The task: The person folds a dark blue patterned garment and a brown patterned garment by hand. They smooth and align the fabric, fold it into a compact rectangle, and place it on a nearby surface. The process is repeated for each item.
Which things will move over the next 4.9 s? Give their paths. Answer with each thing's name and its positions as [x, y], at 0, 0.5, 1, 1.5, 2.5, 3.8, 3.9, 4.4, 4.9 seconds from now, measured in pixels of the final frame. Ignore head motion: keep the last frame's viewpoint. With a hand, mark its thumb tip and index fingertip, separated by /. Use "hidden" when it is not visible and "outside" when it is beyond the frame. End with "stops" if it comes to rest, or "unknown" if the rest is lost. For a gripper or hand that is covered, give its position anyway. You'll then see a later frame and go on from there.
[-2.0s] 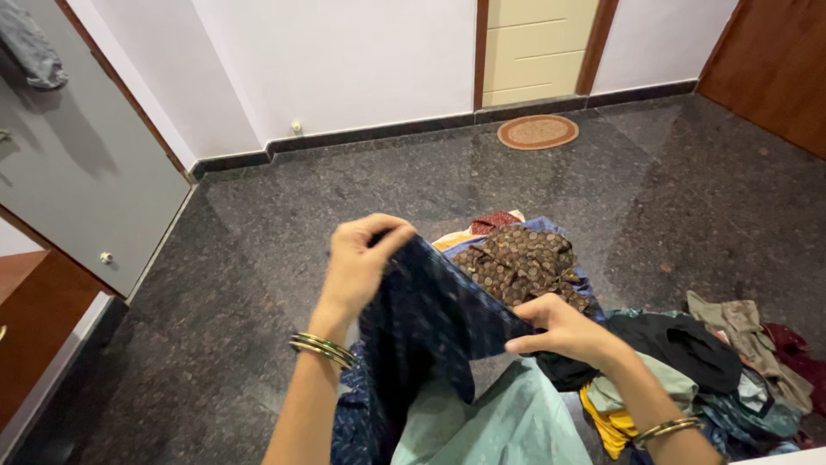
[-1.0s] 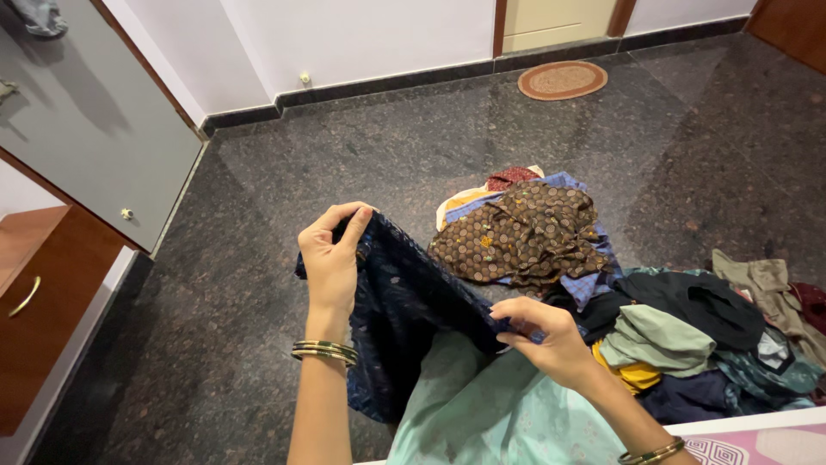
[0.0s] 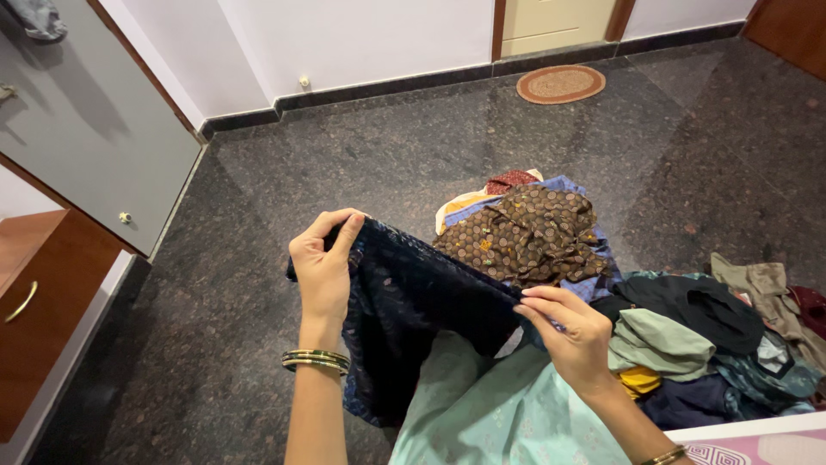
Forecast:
dark blue patterned garment: [400, 304] [408, 298] [423, 303] [436, 318] [384, 307] [412, 303] [417, 302] [418, 301] [414, 311]
left hand: [359, 216]/[363, 215] [365, 225]/[365, 225] [343, 218]/[340, 214] [482, 266]/[472, 261] [351, 211]/[346, 208] [389, 246]/[385, 245] [387, 247]/[384, 245] [384, 250]/[381, 248] [395, 258]/[391, 255]
right hand: [525, 309]/[528, 297] [536, 282]/[541, 273] [514, 262]/[511, 261] [488, 259]/[485, 257] [535, 287]/[530, 270] [583, 256]/[583, 248] [579, 259]/[580, 249] [579, 260]/[584, 255] [587, 263]/[586, 254]

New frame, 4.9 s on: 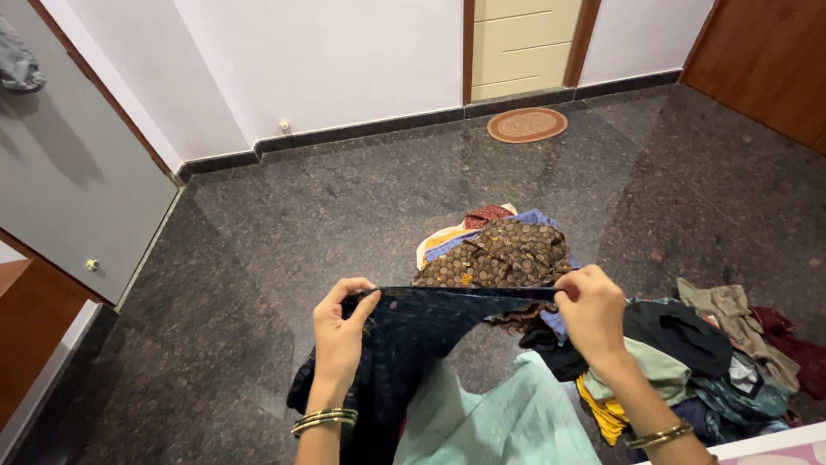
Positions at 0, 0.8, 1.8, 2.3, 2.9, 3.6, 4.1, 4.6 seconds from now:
dark blue patterned garment: [398, 346] [394, 307] [478, 303] [468, 326] [393, 371] [398, 373] [390, 366] [447, 334]
left hand: [377, 295]/[373, 292] [343, 224]/[339, 223] [415, 206]/[412, 203] [404, 221]/[428, 229] [484, 311]/[478, 302] [496, 340]/[490, 324] [465, 299]/[467, 290] [458, 243]/[465, 236]
right hand: [561, 292]/[560, 284] [545, 263]/[546, 255] [749, 221]/[756, 203] [510, 298]/[521, 292] [507, 321]/[522, 319] [510, 327]/[513, 322] [477, 352]/[469, 333] [443, 292]/[444, 247]

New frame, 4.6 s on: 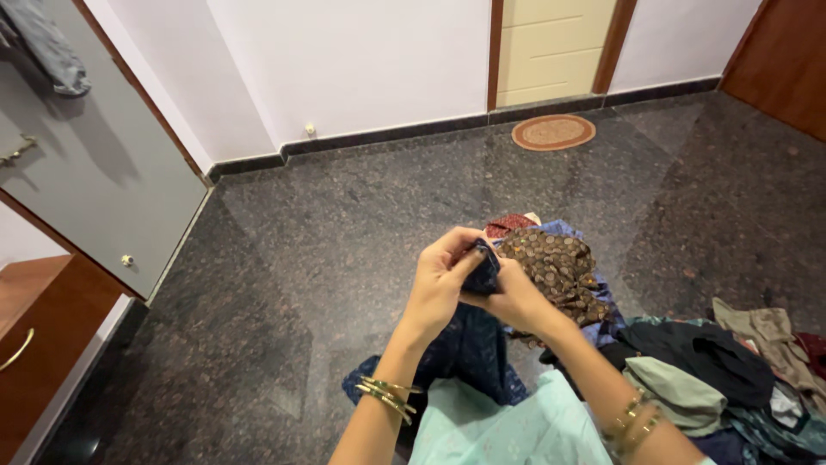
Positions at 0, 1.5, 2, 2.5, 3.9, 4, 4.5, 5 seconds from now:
dark blue patterned garment: [467, 342] [492, 357] [497, 375] [495, 370] [488, 368] stops
left hand: [483, 250]/[490, 243] [399, 305]/[404, 298] [413, 330]/[419, 322] stops
right hand: [464, 299]/[467, 254] outside/[603, 458] outside [524, 406]/[533, 387] [499, 415]/[509, 391] [495, 416]/[506, 392] [496, 404]/[504, 395] [505, 400]/[507, 391]

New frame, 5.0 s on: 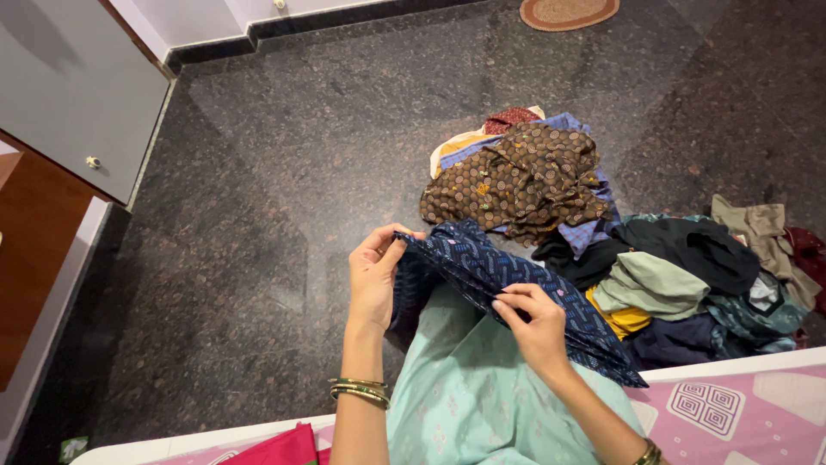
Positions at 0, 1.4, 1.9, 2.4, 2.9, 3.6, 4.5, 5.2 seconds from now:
dark blue patterned garment: [483, 271] [482, 272] [442, 257] [457, 249] [489, 279] [454, 282] [461, 280] [476, 273]
left hand: [404, 238]/[410, 231] [399, 231]/[403, 223] [392, 216]/[396, 210] [371, 155]/[375, 150] [516, 236]/[516, 212] [473, 242]/[472, 235] [427, 282]/[424, 275] [437, 270]/[435, 265]
right hand: [499, 304]/[501, 295] [490, 314]/[505, 298] [533, 272]/[540, 267] [550, 238]/[545, 249] [517, 229]/[510, 228] [546, 261]/[541, 253] [511, 264]/[507, 247] [556, 269]/[556, 257]

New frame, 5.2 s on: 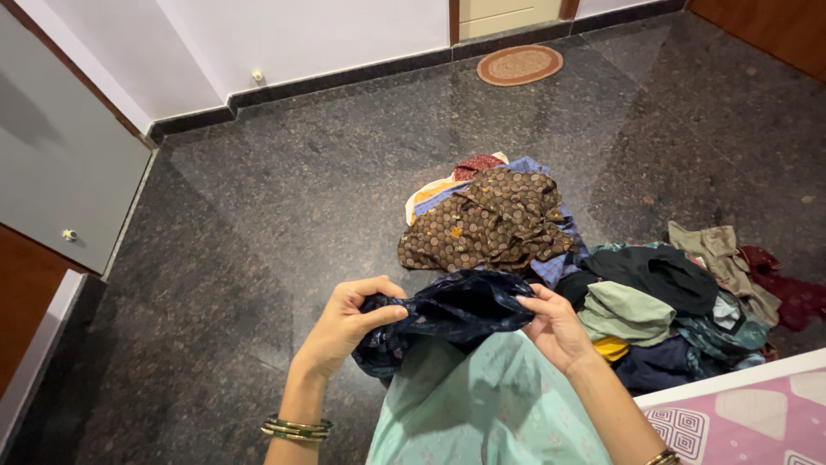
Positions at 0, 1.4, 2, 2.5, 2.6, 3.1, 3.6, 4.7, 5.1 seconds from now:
dark blue patterned garment: [445, 313] [426, 323] [435, 315] [434, 319] [438, 319] [453, 322] [472, 311] stops
left hand: [404, 315]/[403, 309] [384, 313]/[381, 309] [385, 315]/[382, 313] [392, 318]/[388, 311] [393, 319]/[388, 312] [410, 323]/[406, 315] [408, 314]/[404, 306] stops
right hand: [523, 302]/[522, 290] [542, 327]/[524, 315] [547, 309]/[546, 298] [545, 326]/[540, 316] [548, 321]/[549, 314] [564, 305]/[572, 300] [574, 286]/[582, 284] [568, 304]/[576, 306] [579, 295]/[584, 295]

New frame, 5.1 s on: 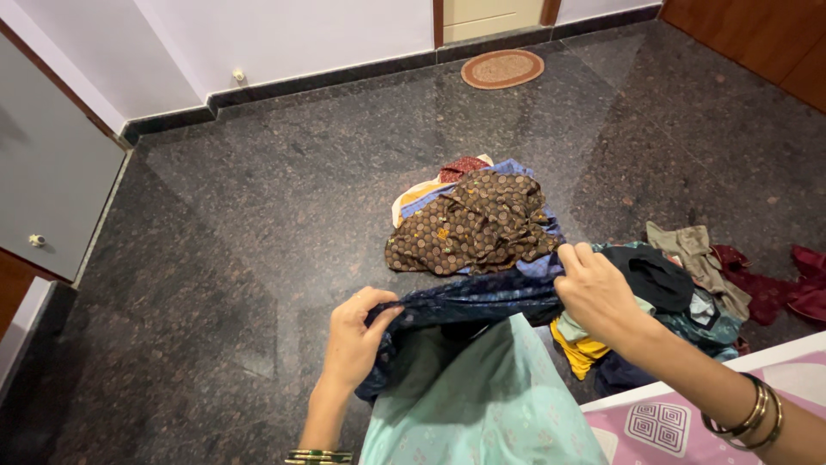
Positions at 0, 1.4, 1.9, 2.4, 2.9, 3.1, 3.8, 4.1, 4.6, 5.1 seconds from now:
dark blue patterned garment: [458, 305] [404, 274] [396, 237] [378, 208] [391, 217] [397, 205] [392, 212] [386, 214] [374, 216] [363, 216]
left hand: [398, 309]/[393, 301] [348, 208]/[343, 200] [339, 154]/[333, 146] [293, 77]/[289, 70] [285, 69]/[284, 68] [286, 66]/[286, 65] [280, 65]/[281, 63] [275, 71]/[276, 68] [262, 72]/[264, 70] [254, 75]/[255, 68]
right hand: [567, 291]/[571, 292] [549, 203]/[553, 195] [558, 136]/[561, 127] [558, 129]/[550, 131] [557, 169]/[579, 162] [569, 130]/[579, 101] [556, 132]/[533, 97] [549, 127]/[561, 99] [551, 128]/[558, 117] [543, 149]/[548, 128]

